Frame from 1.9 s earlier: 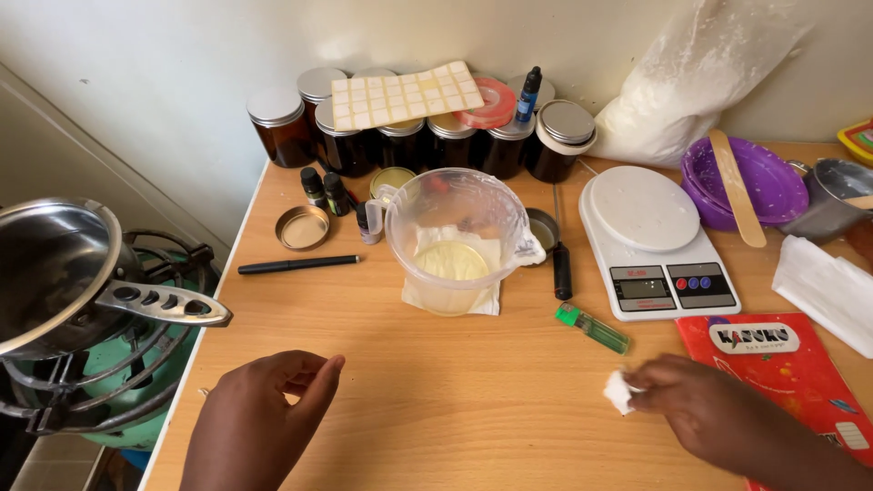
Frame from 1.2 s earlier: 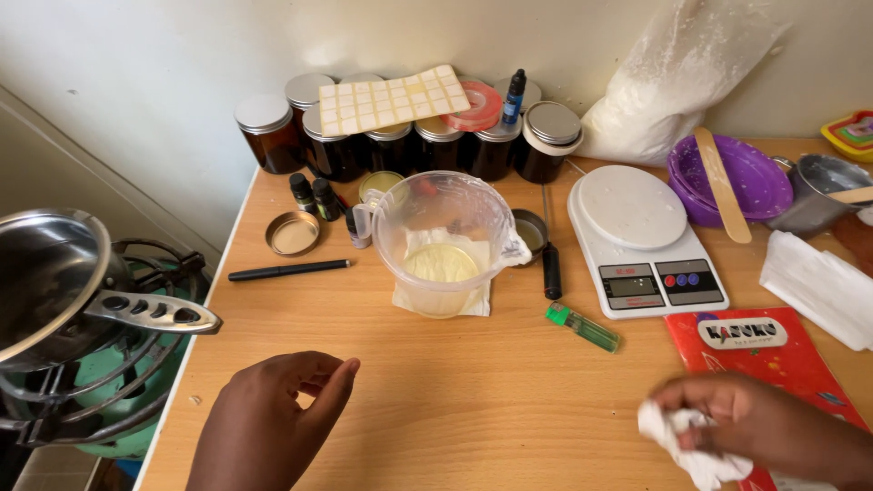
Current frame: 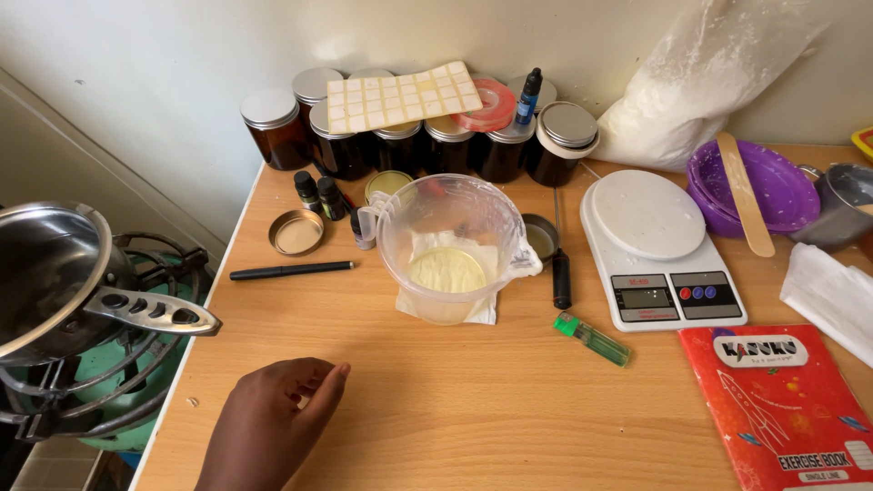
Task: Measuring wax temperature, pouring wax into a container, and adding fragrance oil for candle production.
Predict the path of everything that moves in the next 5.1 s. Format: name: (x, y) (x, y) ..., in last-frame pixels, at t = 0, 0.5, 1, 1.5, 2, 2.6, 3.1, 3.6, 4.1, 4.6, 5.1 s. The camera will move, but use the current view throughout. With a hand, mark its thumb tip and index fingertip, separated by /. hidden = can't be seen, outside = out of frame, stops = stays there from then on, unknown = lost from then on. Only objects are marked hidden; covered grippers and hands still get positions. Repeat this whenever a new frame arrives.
round metal candle tin labeled lavender: (539, 237) (539, 237) (539, 237) (539, 237) (546, 236) (550, 222) (638, 192) (656, 198) (645, 204) stops
white digital kitchen scale: (659, 250) (659, 250) (659, 250) (659, 250) (659, 250) (659, 250) (659, 250) (659, 250) (662, 251) (638, 254) (632, 251)
left hand: (347, 370)/(341, 393) (337, 366)/(332, 393) (345, 368)/(338, 396) (365, 372)/(355, 400) (370, 374)/(357, 402) (366, 374)/(349, 406) (365, 374)/(347, 407) (361, 375)/(344, 410) (360, 377)/(348, 402) stops

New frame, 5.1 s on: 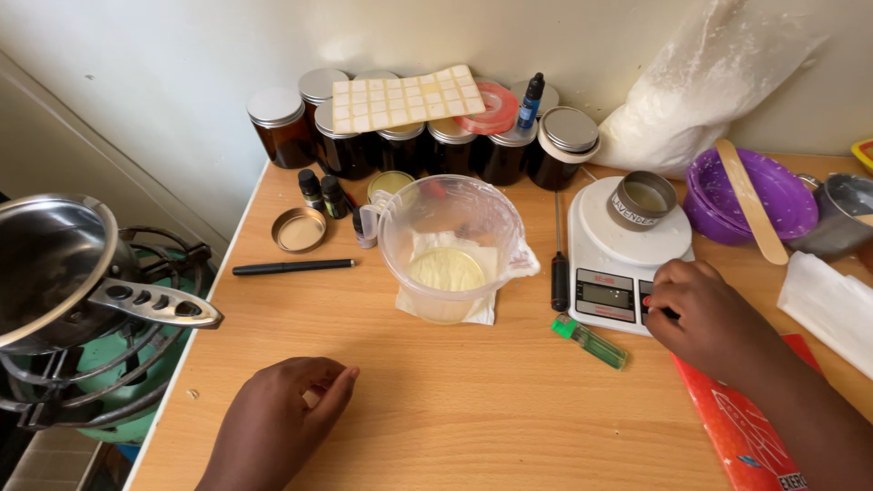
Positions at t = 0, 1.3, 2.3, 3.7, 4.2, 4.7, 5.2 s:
white digital kitchen scale: (630, 256) (623, 276) (609, 280) stops
clear plastic measuring jug: (450, 247) (450, 247) (458, 245) (446, 248) (464, 207) (406, 172) (439, 203)
white paper napkin: (445, 289) (445, 289) (445, 289) (445, 289) (445, 289) (462, 293) (463, 297)
red exercise book: (747, 426) (736, 432) (741, 417) (776, 392) stops
left hand: (356, 375)/(343, 399) (368, 367)/(359, 348) (414, 275)/(350, 229) (365, 199)/(371, 232) (365, 176)/(365, 221) (290, 149)/(307, 190) (347, 174)/(358, 206)
right hand: (655, 315)/(657, 320) (632, 278)/(647, 240) (614, 231)/(592, 231) (529, 280)/(521, 251) (534, 289)/(520, 245) (498, 340)/(480, 318) (529, 292)/(529, 308)

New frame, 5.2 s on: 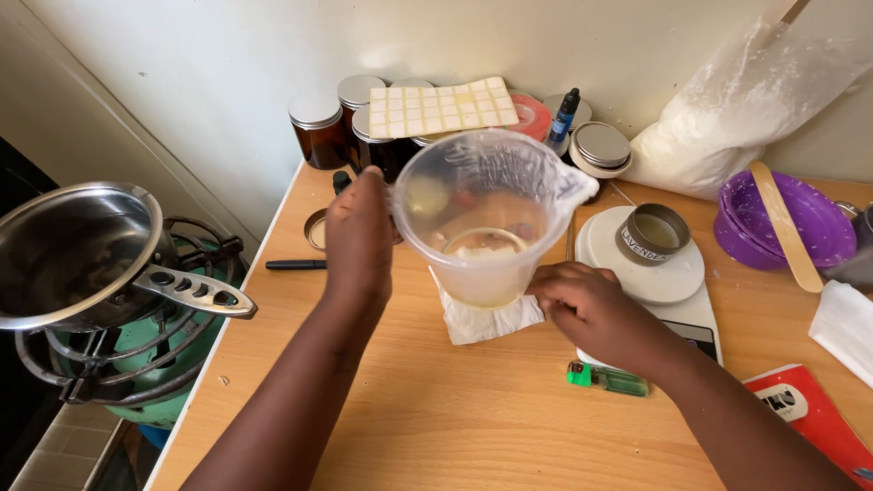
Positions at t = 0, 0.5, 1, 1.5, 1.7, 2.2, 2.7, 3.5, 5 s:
clear plastic measuring jug: (484, 214) (493, 250) (499, 261) stops
small oil bottle with purple and white label: hidden hidden (387, 223) (405, 159) (511, 243) (545, 259) (522, 258) (486, 230) (488, 228)
black bottle cap: hidden hidden (396, 213) (368, 133) (529, 211) (558, 250) (550, 247) (532, 222) (535, 222)
left hand: (382, 179)/(391, 210) (394, 193)/(400, 215) (408, 234)/(392, 218) (404, 152)/(394, 144) (541, 249)/(512, 216) (570, 277)/(538, 273) (551, 271)/(537, 291) (505, 254)/(505, 206) (508, 251)/(500, 213)
right hand: (551, 305)/(551, 320) (602, 268)/(574, 226) (606, 255)/(588, 214) (667, 171)/(637, 143) (612, 179)/(582, 227) (562, 198)/(626, 247) (557, 237)/(566, 240) (538, 239)/(532, 211) (540, 212)/(534, 217)

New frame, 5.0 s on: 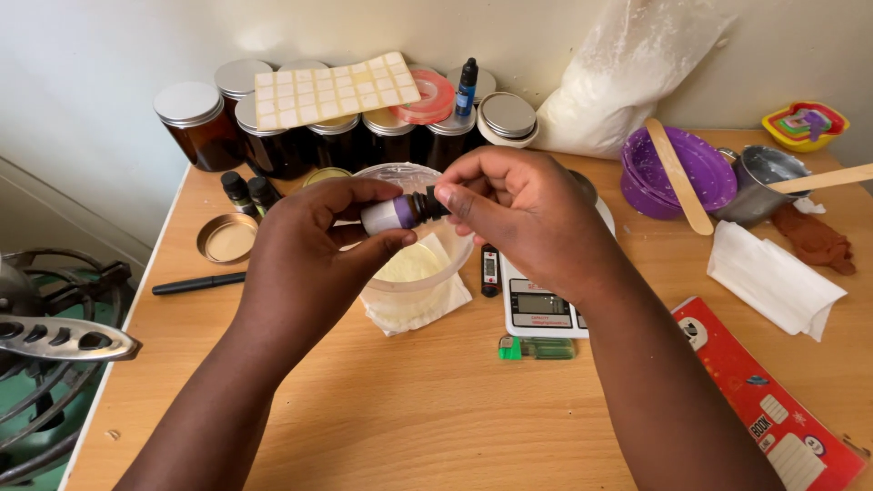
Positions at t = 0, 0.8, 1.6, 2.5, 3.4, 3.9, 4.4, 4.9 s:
small oil bottle with purple and white label: (391, 214) (382, 204) (363, 200) (363, 207) (362, 208) (361, 208) (379, 195) (381, 198)
black bottle cap: (436, 202) (439, 189) (469, 159) (465, 163) (462, 166) (460, 166) (443, 179) (430, 189)
left hand: (414, 236)/(401, 197) (401, 227)/(394, 189) (382, 219)/(366, 188) (369, 227)/(374, 193) (366, 227)/(376, 194) (363, 230)/(377, 192) (395, 217)/(374, 184) (399, 217)/(379, 183)
right hand: (438, 191)/(435, 197) (447, 206)/(439, 172) (479, 174)/(476, 147) (476, 175)/(469, 148) (473, 176)/(467, 152) (471, 178)/(464, 153) (451, 196)/(447, 163) (438, 200)/(430, 173)

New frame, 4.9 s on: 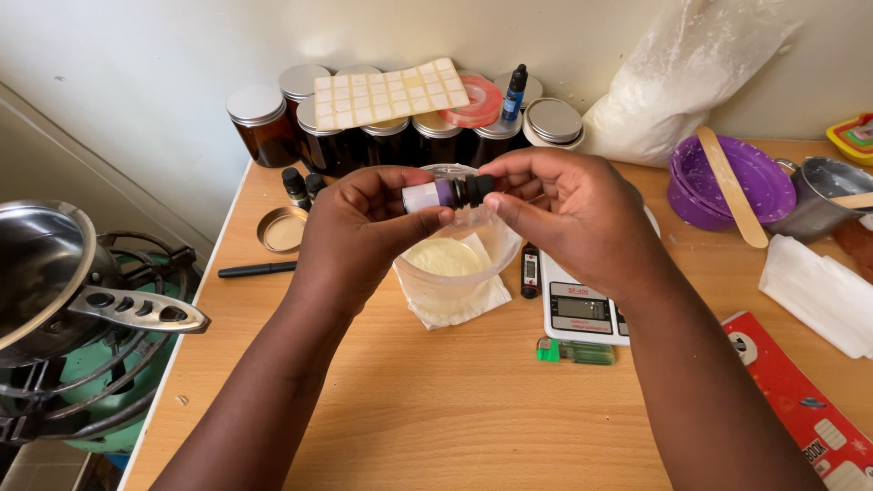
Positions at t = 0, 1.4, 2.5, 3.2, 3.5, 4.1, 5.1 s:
clear plastic measuring jug: (453, 243) (453, 243) (453, 243) (453, 243) (449, 233) (445, 181) (449, 205)
small oil bottle with purple and white label: (432, 196) (379, 154) (337, 218) hidden hidden (340, 239) (340, 239)
black bottle cap: (480, 190) (421, 143) (330, 194) hidden hidden hidden hidden
left hand: (448, 215)/(431, 182) (395, 174)/(373, 120) (349, 221)/(338, 226) (369, 237)/(367, 216) (376, 224)/(372, 231) (368, 195)/(364, 200) (362, 196)/(366, 197)
right hand: (488, 200)/(481, 174) (531, 159)/(503, 186) (556, 150)/(544, 161) (557, 150)/(544, 162) (539, 166)/(534, 180) (562, 157)/(551, 120) (591, 157)/(550, 140)

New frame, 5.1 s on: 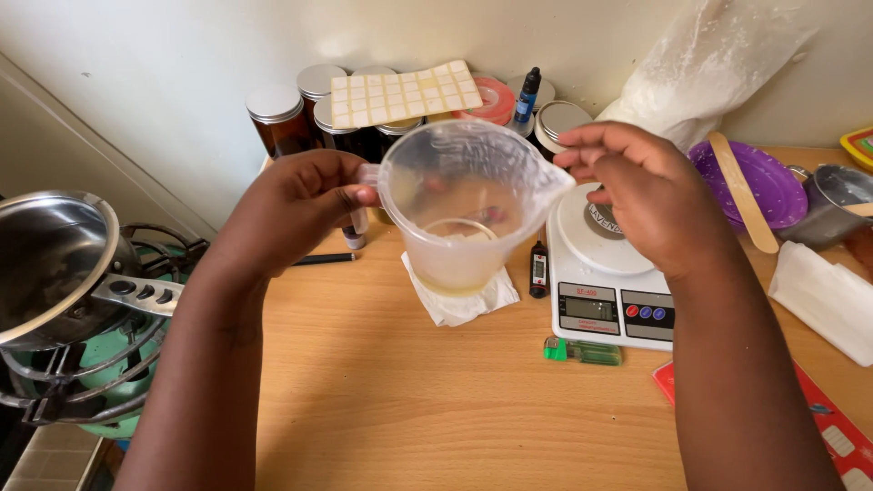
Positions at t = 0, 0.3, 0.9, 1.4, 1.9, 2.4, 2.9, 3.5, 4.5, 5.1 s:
clear plastic measuring jug: (464, 202) (469, 215) (477, 206) (415, 154) (441, 172) (421, 158) (428, 174) (462, 192) (466, 196) (460, 199)
white paper napkin: (461, 289) (461, 289) (461, 289) (456, 284) (455, 269) (454, 265) (465, 270) (458, 285) stops
left hand: (377, 192)/(380, 194) (387, 204)/(385, 211) (391, 198)/(390, 200) (321, 159)/(331, 152) (345, 168)/(354, 168) (331, 158)/(338, 155) (342, 174)/(345, 172) (379, 190)/(380, 191) (385, 196)/(390, 196) (383, 193)/(390, 191)
right hand: (603, 158)/(562, 141) (668, 96)/(604, 105) (644, 113)/(609, 110) (475, 271)/(468, 270) (473, 302)/(454, 293) (472, 294)/(464, 296) (475, 327)/(460, 311) (509, 314)/(482, 297) (573, 262)/(540, 251) (598, 231)/(566, 223)

